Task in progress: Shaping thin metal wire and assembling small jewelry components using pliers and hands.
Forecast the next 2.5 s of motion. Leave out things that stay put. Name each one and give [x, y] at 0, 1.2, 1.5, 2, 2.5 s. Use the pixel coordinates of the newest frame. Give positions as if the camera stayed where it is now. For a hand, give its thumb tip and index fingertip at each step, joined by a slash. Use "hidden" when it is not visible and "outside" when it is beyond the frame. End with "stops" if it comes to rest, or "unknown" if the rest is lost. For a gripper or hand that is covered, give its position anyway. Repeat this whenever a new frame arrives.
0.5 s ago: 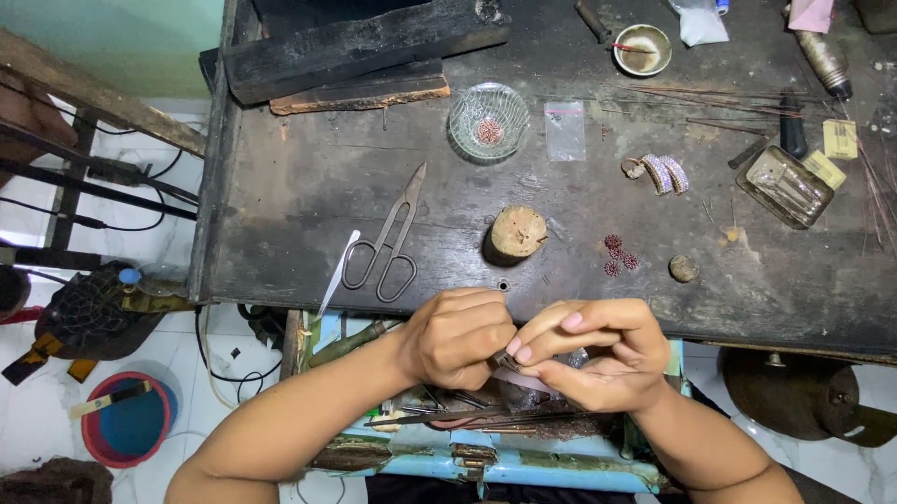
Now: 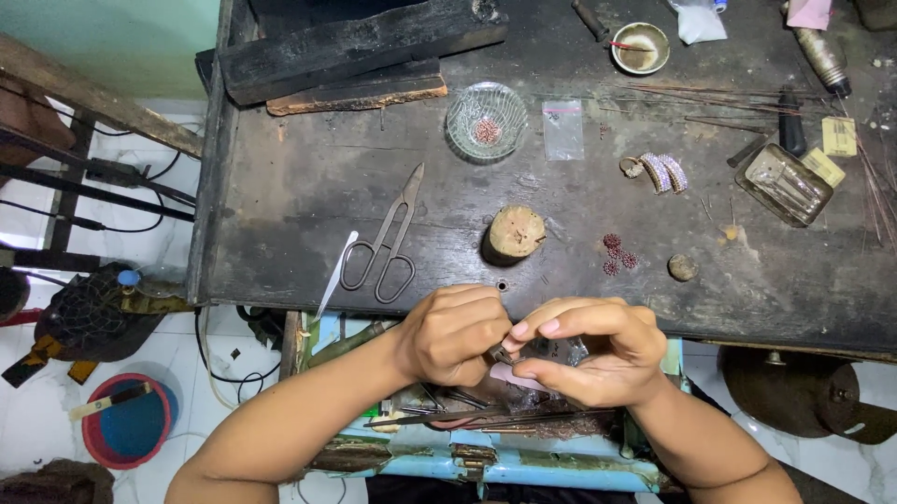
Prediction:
small red-handled pliers: [496, 353] [503, 335] [481, 285] [455, 250] [447, 256]
small metal wire jewelry piece: [510, 354] [517, 335] [550, 265] hidden hidden
left hand: [498, 336]/[512, 338] [501, 315]/[531, 312] [469, 277]/[502, 271] [467, 251]/[478, 240] [464, 248]/[470, 234]
right hand: [516, 367]/[543, 338] [532, 341]/[542, 345] [558, 269]/[558, 250] [578, 267]/[573, 249] [549, 287]/[547, 277]

